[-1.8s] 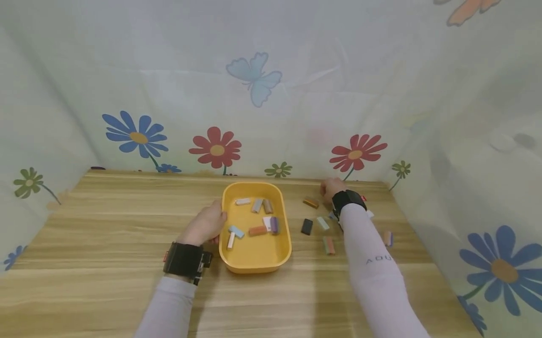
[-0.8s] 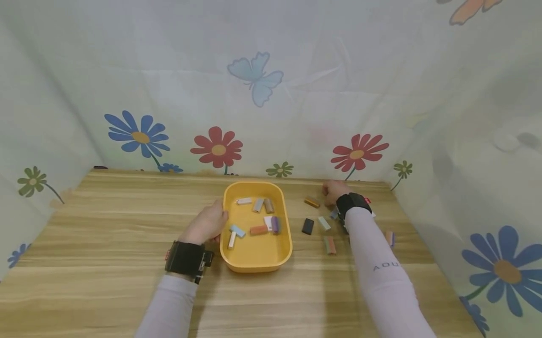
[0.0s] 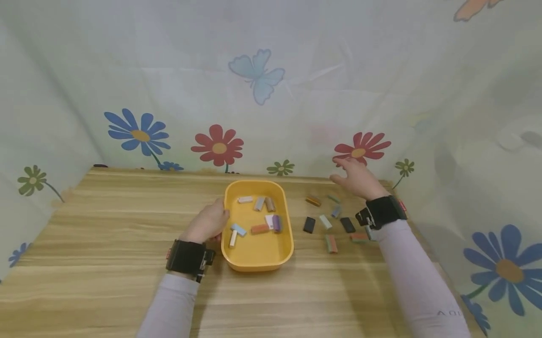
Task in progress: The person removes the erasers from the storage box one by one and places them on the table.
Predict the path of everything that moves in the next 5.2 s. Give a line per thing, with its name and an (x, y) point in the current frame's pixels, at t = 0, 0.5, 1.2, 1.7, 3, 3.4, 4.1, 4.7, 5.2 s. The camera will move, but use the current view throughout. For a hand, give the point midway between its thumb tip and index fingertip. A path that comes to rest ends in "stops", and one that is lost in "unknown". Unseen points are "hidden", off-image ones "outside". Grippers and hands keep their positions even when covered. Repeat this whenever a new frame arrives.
left hand: (234, 206) (234, 205) (234, 207) (234, 207) (238, 202) (267, 184) (274, 209) stops
right hand: (333, 170) (303, 194) (290, 208) (290, 218) stops

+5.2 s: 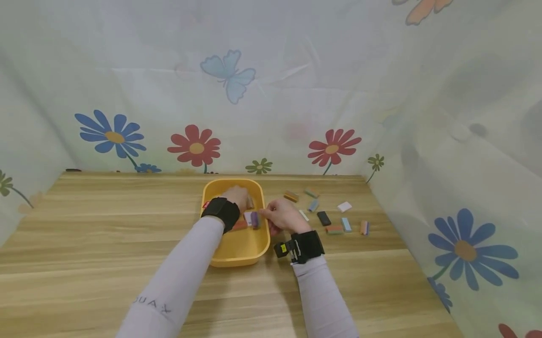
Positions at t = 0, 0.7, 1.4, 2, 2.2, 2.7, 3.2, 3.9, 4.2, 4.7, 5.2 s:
gray-blue eraser: hidden (216, 178) (126, 214) (113, 229) hidden hidden hidden (106, 236) stops
left hand: (249, 207) (227, 181) (143, 215) (128, 227) (128, 224) (138, 222) (189, 200) (239, 213) (242, 218) (249, 228) (255, 224)

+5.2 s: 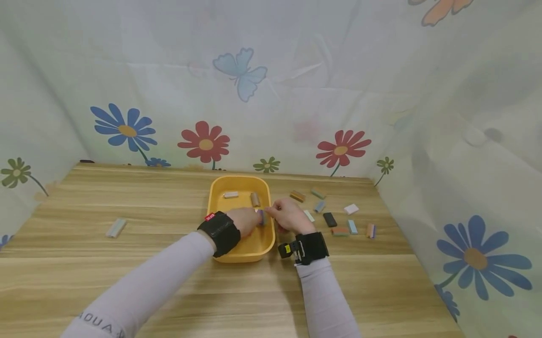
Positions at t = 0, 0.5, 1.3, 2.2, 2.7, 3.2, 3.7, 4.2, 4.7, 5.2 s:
orange-red eraser: hidden hidden (213, 193) (153, 205) (150, 211) (150, 215) (150, 219) stops

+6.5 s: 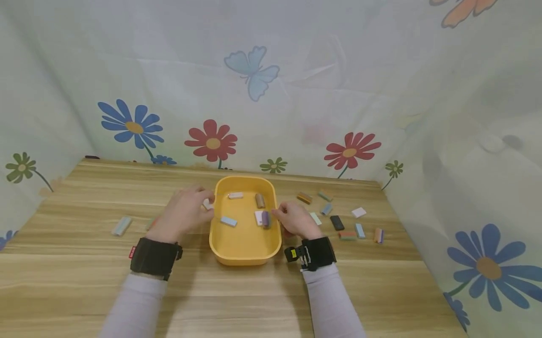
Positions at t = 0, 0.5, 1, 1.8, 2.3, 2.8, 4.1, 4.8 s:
narrow white eraser: (208, 205) (158, 201) (151, 206) hidden hidden (143, 212) stops
left hand: (220, 206) (173, 201) (161, 204) (161, 200) (189, 193) (221, 200) (241, 223) (243, 222)

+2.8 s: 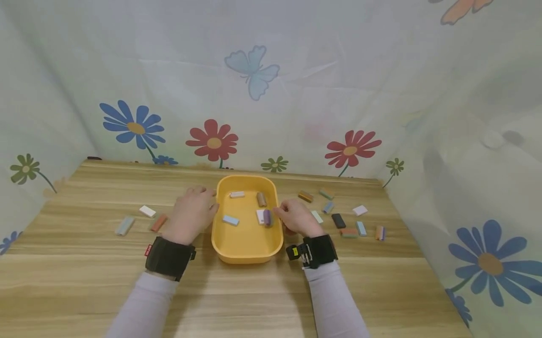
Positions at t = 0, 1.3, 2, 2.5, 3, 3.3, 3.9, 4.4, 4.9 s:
light blue eraser: (230, 220) hidden hidden (216, 196) (169, 194) (170, 203) (178, 211) stops
left hand: (223, 199) (243, 222) (245, 221) (226, 197) (182, 194) (183, 200) (189, 207) (190, 207) (199, 201)

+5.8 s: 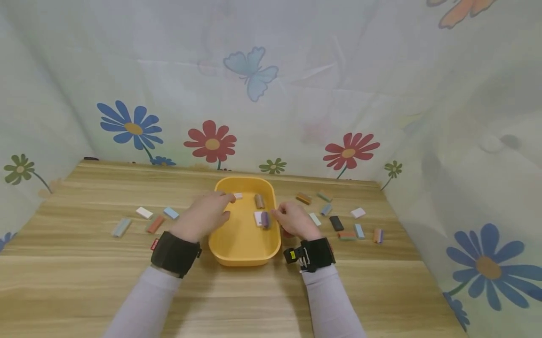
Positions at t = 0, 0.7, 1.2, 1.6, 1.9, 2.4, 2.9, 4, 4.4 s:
purple layered eraser: (265, 220) (265, 220) (266, 220) (262, 212) (245, 191) (169, 171) (104, 197) (99, 215) (99, 216)
left hand: (240, 206) (268, 219) (270, 219) (266, 213) (251, 194) (178, 176) (119, 199) (111, 218) (110, 212)

